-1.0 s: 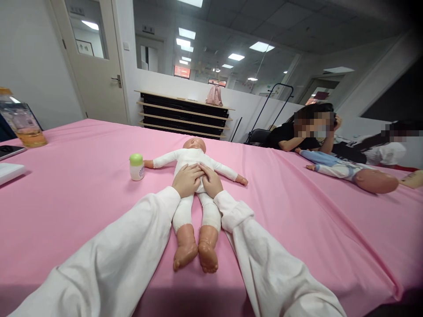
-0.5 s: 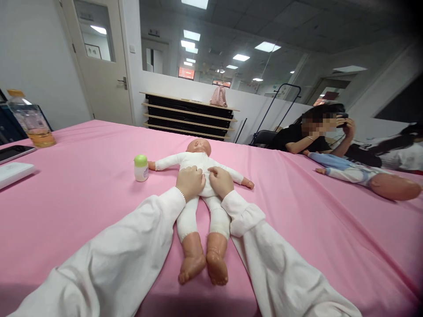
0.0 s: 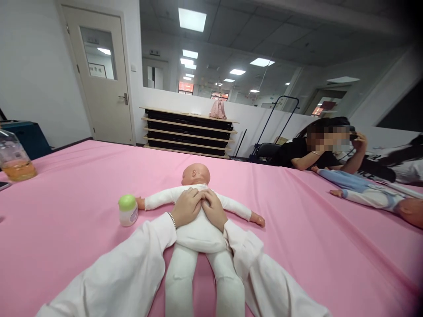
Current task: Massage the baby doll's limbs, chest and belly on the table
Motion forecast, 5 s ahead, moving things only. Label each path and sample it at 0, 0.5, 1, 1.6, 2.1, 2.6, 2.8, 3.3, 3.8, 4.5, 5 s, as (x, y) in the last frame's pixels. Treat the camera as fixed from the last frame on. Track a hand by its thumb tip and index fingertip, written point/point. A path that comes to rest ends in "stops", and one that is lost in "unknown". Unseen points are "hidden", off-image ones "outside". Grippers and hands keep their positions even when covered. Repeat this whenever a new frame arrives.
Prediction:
left hand: (201, 199)/(205, 198) (197, 198)/(204, 189) (188, 195)/(183, 183) (161, 186)/(157, 176) (178, 191)/(180, 182) (166, 193)/(161, 185) (166, 194)/(161, 185) (170, 264)/(181, 241) (181, 295)/(191, 269) (176, 271)/(188, 255) (176, 314)/(192, 309)
right hand: (203, 200)/(197, 197) (208, 197)/(203, 188) (214, 200)/(215, 192) (227, 193)/(222, 185) (211, 197)/(213, 190) (231, 204)/(234, 197) (240, 207)/(245, 201) (221, 253)/(209, 238) (211, 274)/(200, 266) (214, 269)/(200, 262) outside/(198, 306)

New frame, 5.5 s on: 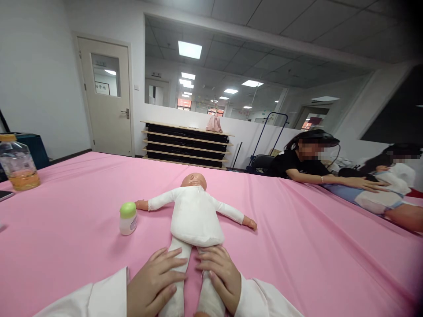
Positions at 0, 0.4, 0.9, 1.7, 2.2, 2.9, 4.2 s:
left hand: (177, 287)/(190, 276) outside/(193, 316) (174, 272)/(186, 254) (175, 284)/(188, 270) (174, 289)/(188, 281) (176, 295)/(191, 269) (174, 276)/(188, 260)
right hand: (207, 274)/(196, 271) outside/(191, 309) (213, 267)/(198, 263) (218, 271)/(200, 265) (210, 303)/(194, 297) (216, 293)/(195, 277) (209, 283)/(194, 278)

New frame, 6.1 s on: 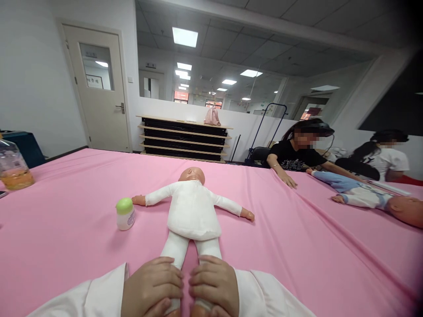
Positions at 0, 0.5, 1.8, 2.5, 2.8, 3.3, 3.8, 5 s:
left hand: (172, 305)/(187, 301) (174, 276)/(187, 261) outside outside/(189, 310) outside (177, 311)/(191, 299) (176, 312)/(190, 301) (173, 291)/(188, 290)
right hand: outside/(186, 295) (206, 282)/(192, 268) outside/(185, 308) (204, 307)/(188, 290) outside/(186, 308) (205, 271)/(192, 274) (208, 280)/(192, 281) (203, 274)/(190, 279)

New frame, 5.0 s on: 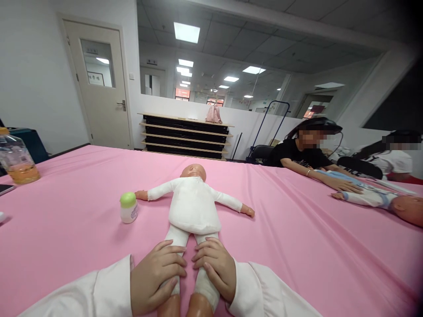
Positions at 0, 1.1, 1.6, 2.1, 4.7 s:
left hand: (176, 280)/(189, 279) (170, 180)/(184, 183) (171, 183)/(186, 186) (178, 183)/(186, 181) (196, 216)/(198, 208)
right hand: (204, 265)/(192, 269) (209, 276)/(200, 284) (195, 171)/(193, 168) (193, 172)/(206, 167) (210, 212)/(211, 205)

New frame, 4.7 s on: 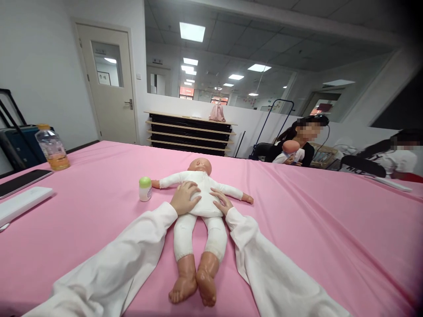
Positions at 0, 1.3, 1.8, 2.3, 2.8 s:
left hand: (200, 195)/(202, 190) (195, 202)/(198, 202) (195, 206)/(198, 204) (196, 189)/(196, 193) (196, 173)/(197, 174)
right hand: (212, 194)/(212, 189) (208, 211)/(206, 205) (204, 210)/(202, 201) (204, 193)/(202, 192) (204, 177)/(204, 177)

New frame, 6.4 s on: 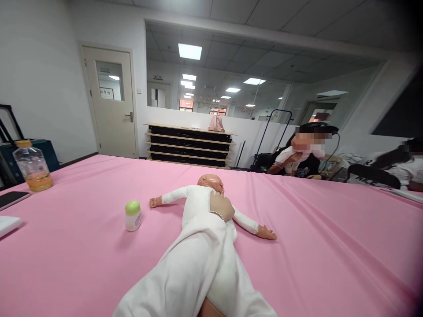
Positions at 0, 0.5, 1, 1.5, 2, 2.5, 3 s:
baby doll with white cloth body: (206, 214) (202, 214) (198, 214) (199, 217) (194, 220) stops

